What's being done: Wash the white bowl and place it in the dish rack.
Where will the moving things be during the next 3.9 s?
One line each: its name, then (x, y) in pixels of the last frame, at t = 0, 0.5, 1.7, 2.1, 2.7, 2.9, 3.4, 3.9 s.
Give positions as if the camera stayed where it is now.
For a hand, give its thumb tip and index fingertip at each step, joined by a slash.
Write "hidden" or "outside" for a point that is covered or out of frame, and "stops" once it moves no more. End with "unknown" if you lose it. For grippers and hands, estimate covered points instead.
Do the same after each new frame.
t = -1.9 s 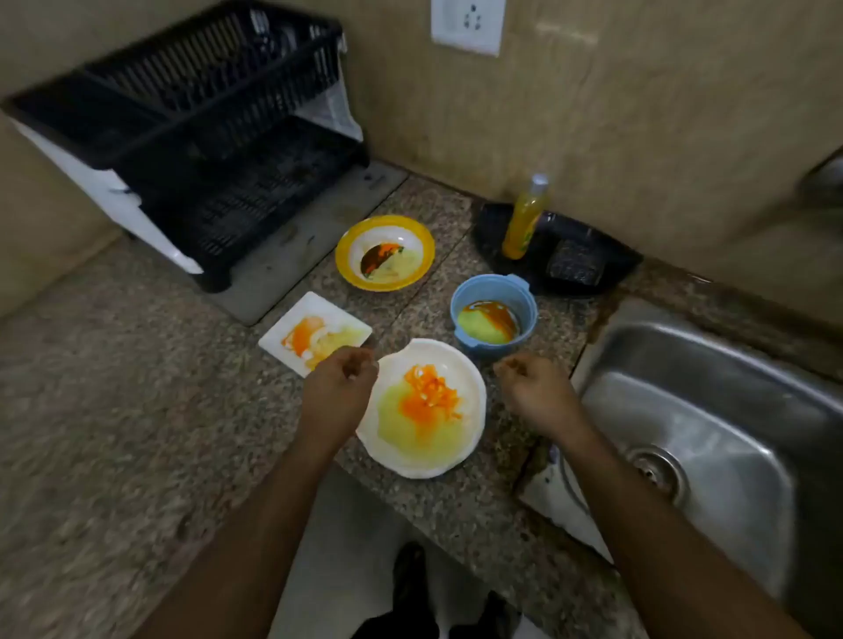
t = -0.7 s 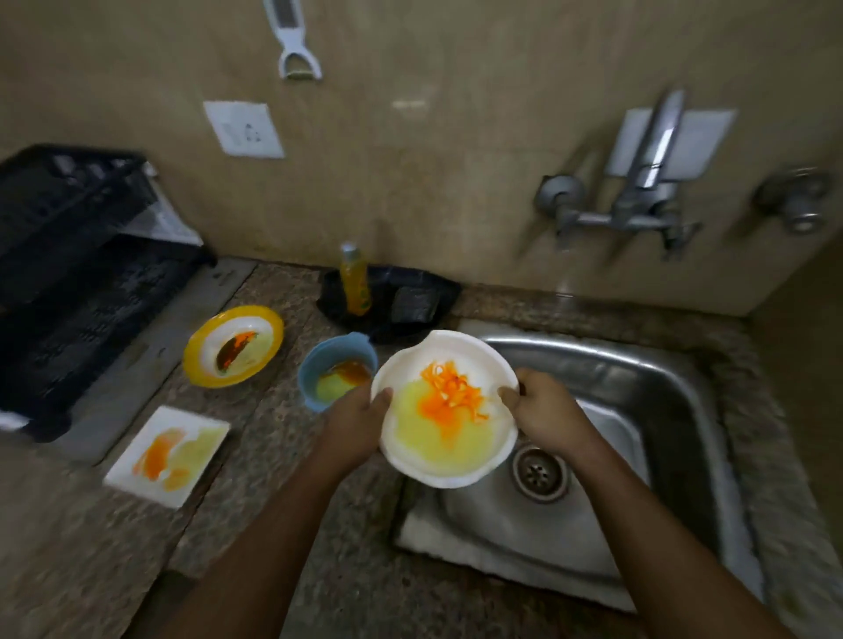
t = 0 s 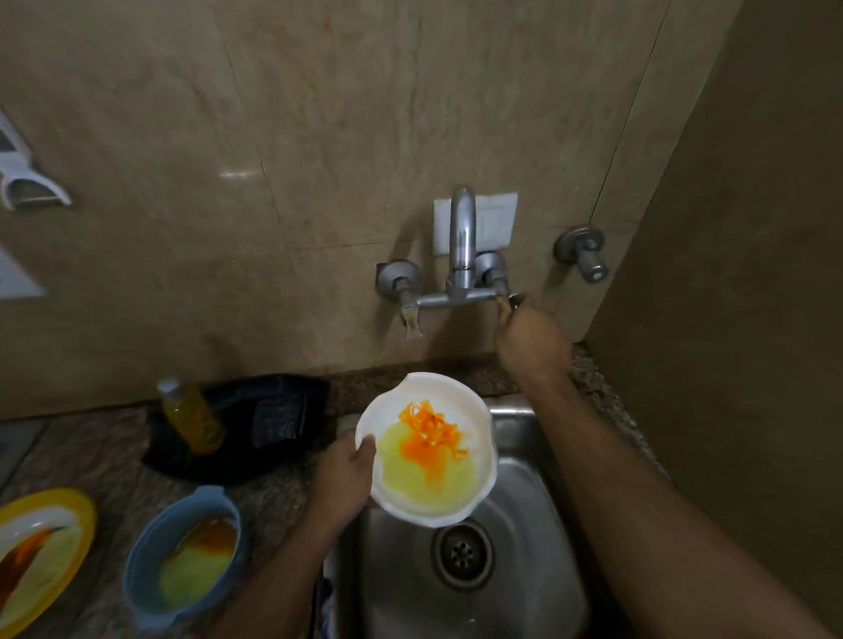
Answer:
white bowl: (427, 448) (438, 441) (463, 446) (471, 446) (456, 438) (467, 433) (454, 453) (474, 444)
left hand: (368, 434)/(375, 440) (378, 427)/(390, 430) (413, 431)/(424, 440) (422, 427)/(430, 437) (405, 417)/(406, 432) (418, 417)/(417, 424) (410, 446)/(406, 424) (420, 426)/(428, 431)
right hand: (504, 297)/(513, 311) (517, 295)/(503, 318) (434, 462)/(445, 415) (435, 460)/(447, 416) (445, 513)/(436, 458) (433, 469)/(445, 420) (520, 441)/(497, 445) (424, 454)/(437, 413)

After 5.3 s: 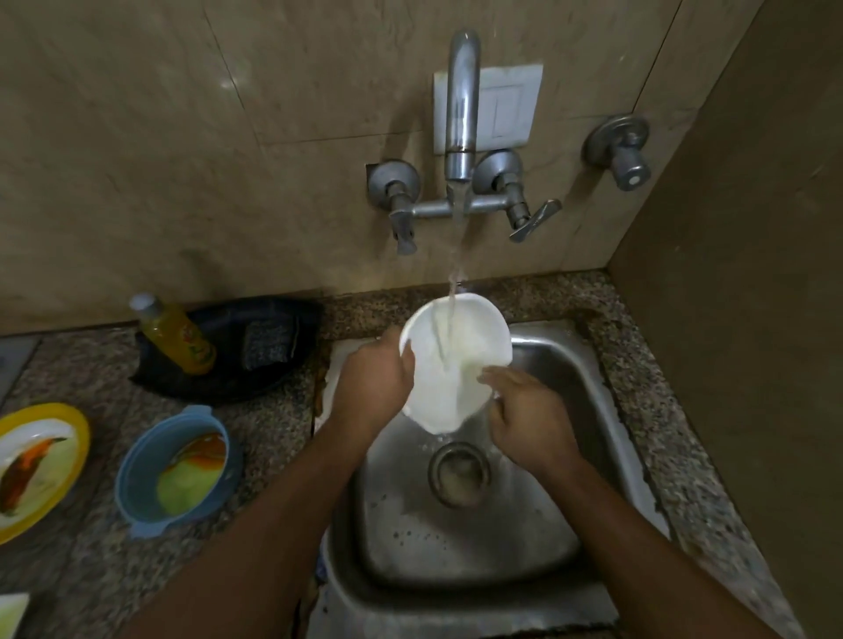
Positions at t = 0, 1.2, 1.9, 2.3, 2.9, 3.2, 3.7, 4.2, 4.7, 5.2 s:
white bowl: (454, 362) (458, 356) (453, 347) (450, 390) (460, 383) (452, 383) (434, 378) (470, 380) (479, 325) (442, 333)
left hand: (406, 341)/(397, 336) (403, 339)/(409, 349) (395, 335)/(395, 342) (394, 380)/(406, 381) (405, 365)/(418, 372) (400, 354)/(402, 346) (387, 361)/(379, 352) (413, 347)/(418, 359) (417, 306)/(420, 312) (392, 322)/(384, 330)
right hand: (493, 402)/(479, 377) (429, 418)/(413, 371) (425, 439)/(416, 381) (457, 459)/(457, 377) (441, 408)/(433, 363) (492, 394)/(467, 375) (490, 394)/(478, 386) (435, 416)/(435, 363) (410, 397)/(415, 339) (457, 397)/(452, 346)

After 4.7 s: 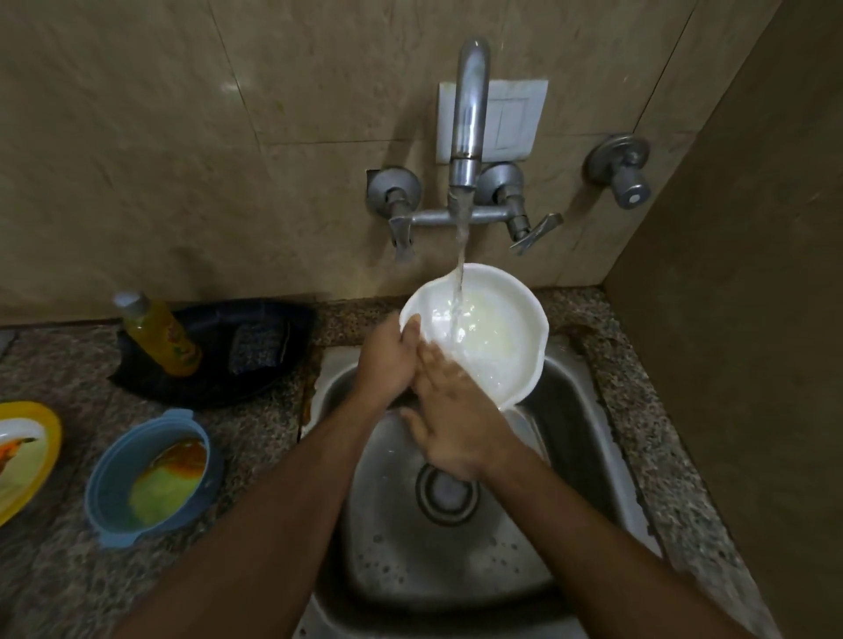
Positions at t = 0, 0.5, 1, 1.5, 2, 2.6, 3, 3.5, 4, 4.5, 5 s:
white bowl: (476, 336) (438, 343) (434, 352) (436, 357) (432, 366) (440, 358) (436, 371) (434, 369) (444, 399) (445, 412) (478, 419)
left hand: (414, 314)/(416, 320) (387, 330)/(379, 337) (397, 325)/(386, 327) (398, 361)/(391, 318) (397, 356)/(400, 319) (400, 369)/(387, 333) (392, 359)/(400, 327) (388, 354)/(403, 331) (400, 389)/(413, 370) (396, 399)/(410, 389) (434, 413)/(450, 392)
right hand: (404, 408)/(411, 348) (451, 409)/(448, 357) (457, 449)/(436, 394) (420, 447)/(421, 368) (460, 443)/(434, 379) (432, 432)/(409, 384) (458, 466)/(428, 396) (443, 466)/(417, 395) (455, 474)/(441, 397) (420, 433)/(435, 378) (521, 389)/(516, 347)

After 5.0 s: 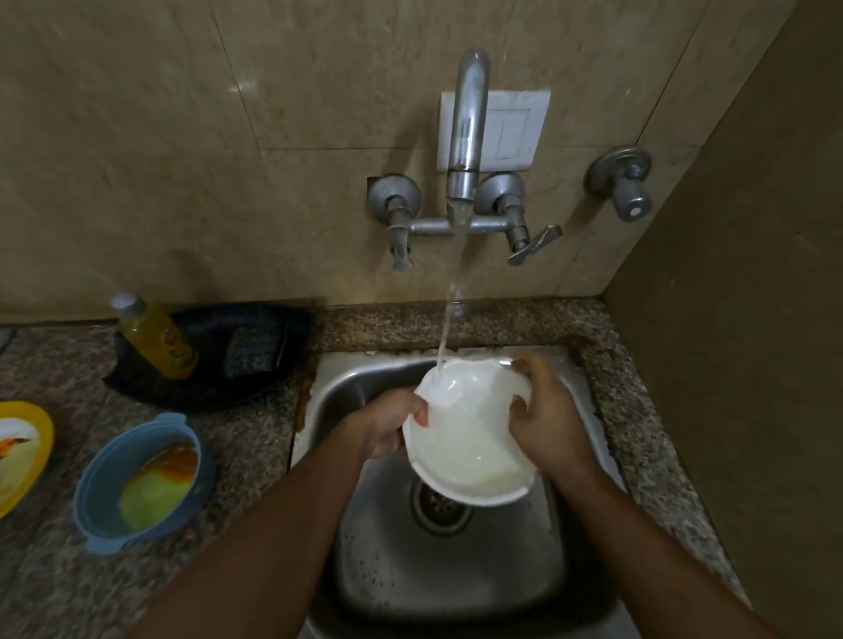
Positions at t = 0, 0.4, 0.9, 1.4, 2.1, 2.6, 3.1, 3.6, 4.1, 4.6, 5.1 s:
white bowl: (472, 431) (453, 388) (463, 391) (456, 403) (451, 403) (449, 411) (459, 404) (443, 404) (453, 405) (453, 403) (444, 407)
left hand: (427, 423)/(444, 402) (419, 380)/(426, 350) (418, 382)/(412, 359) (381, 406)/(401, 402) (432, 335)/(438, 354) (463, 373)/(446, 341) (432, 344)/(427, 358) (469, 374)/(471, 338) (455, 371)/(449, 337) (451, 368)/(433, 331) (419, 325)/(424, 361)
right hand: (516, 400)/(512, 359) (494, 367)/(493, 348) (502, 388)/(503, 366) (506, 434)/(498, 388) (515, 364)/(492, 369) (522, 406)/(526, 399) (513, 403)/(498, 401) (514, 389)/(506, 382) (525, 403)/(521, 396) (516, 401)/(509, 398) (505, 347)/(483, 365)

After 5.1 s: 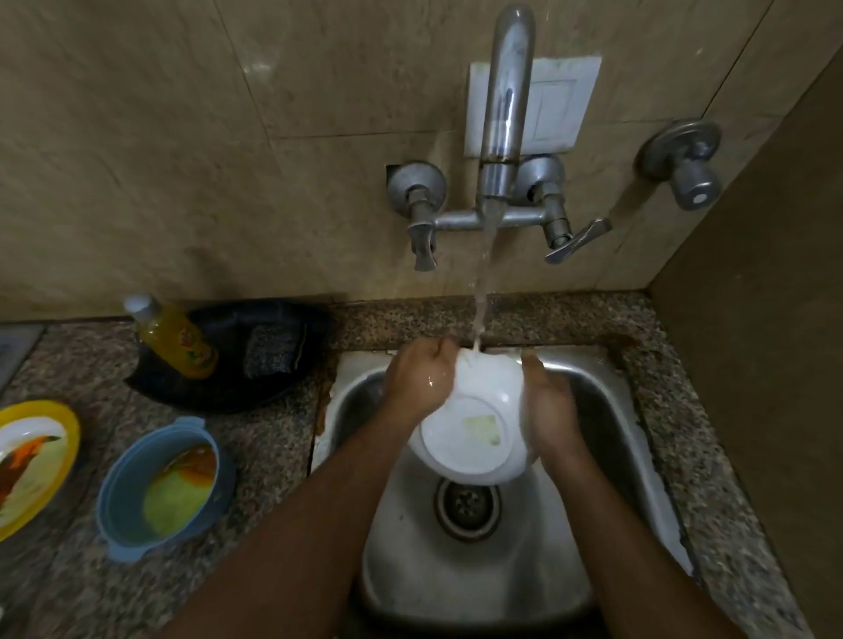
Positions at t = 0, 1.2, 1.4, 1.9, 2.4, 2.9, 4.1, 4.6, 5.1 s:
white bowl: (472, 418) (485, 407) (485, 415) (476, 412) (491, 408) (473, 397) (469, 384) (501, 386) (450, 382)
left hand: (445, 328)/(450, 366) (475, 366)/(453, 335) (450, 335)/(452, 350) (512, 386)/(515, 345) (481, 390)/(467, 344) (417, 339)/(427, 369) (405, 331)/(421, 366) (451, 339)/(474, 348) (388, 371)/(409, 365)
right hand: (540, 353)/(515, 373) (556, 403)/(538, 400) (548, 410)/(530, 404) (559, 396)/(558, 386) (563, 407)/(567, 404) (511, 364)/(534, 348) (494, 381)/(501, 334) (542, 380)/(515, 368) (520, 374)/(493, 363)

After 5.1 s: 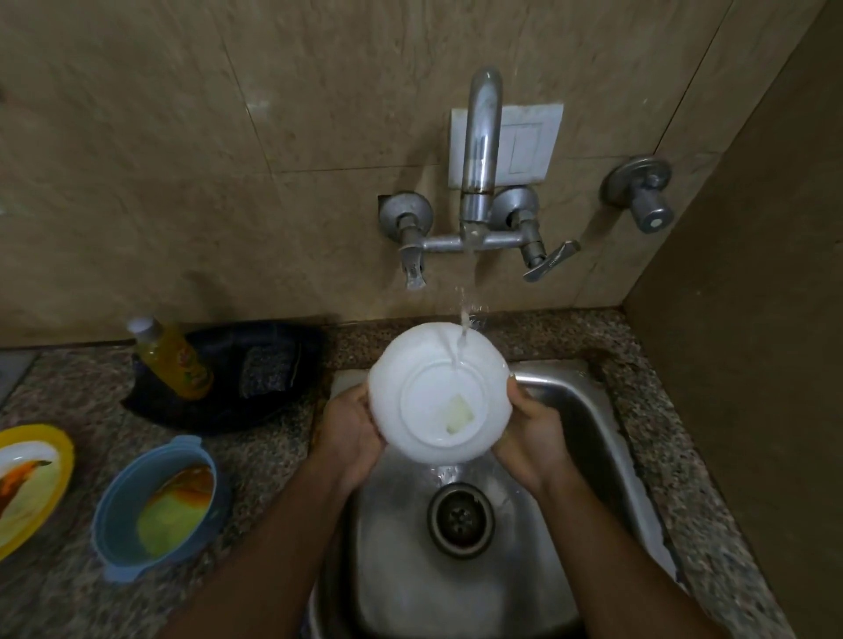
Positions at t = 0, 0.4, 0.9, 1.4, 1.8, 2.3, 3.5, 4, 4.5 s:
white bowl: (440, 394) (442, 408) (477, 413) (462, 428) (481, 416) (466, 436) (419, 451) (423, 456) (409, 456)
left hand: (381, 385)/(401, 379) (393, 372)/(415, 385) (440, 397)/(446, 358) (401, 366)/(422, 382) (420, 371)/(439, 397) (424, 446)/(421, 411) (356, 455)/(369, 422) (379, 474)/(374, 423) (355, 477)/(352, 431)
right hand: (506, 384)/(481, 376) (486, 417)/(482, 407) (509, 432)/(505, 407) (500, 422)/(499, 397) (543, 420)/(507, 376) (520, 437)/(500, 403) (476, 440)/(459, 407) (486, 466)/(471, 421) (476, 470)/(458, 428)

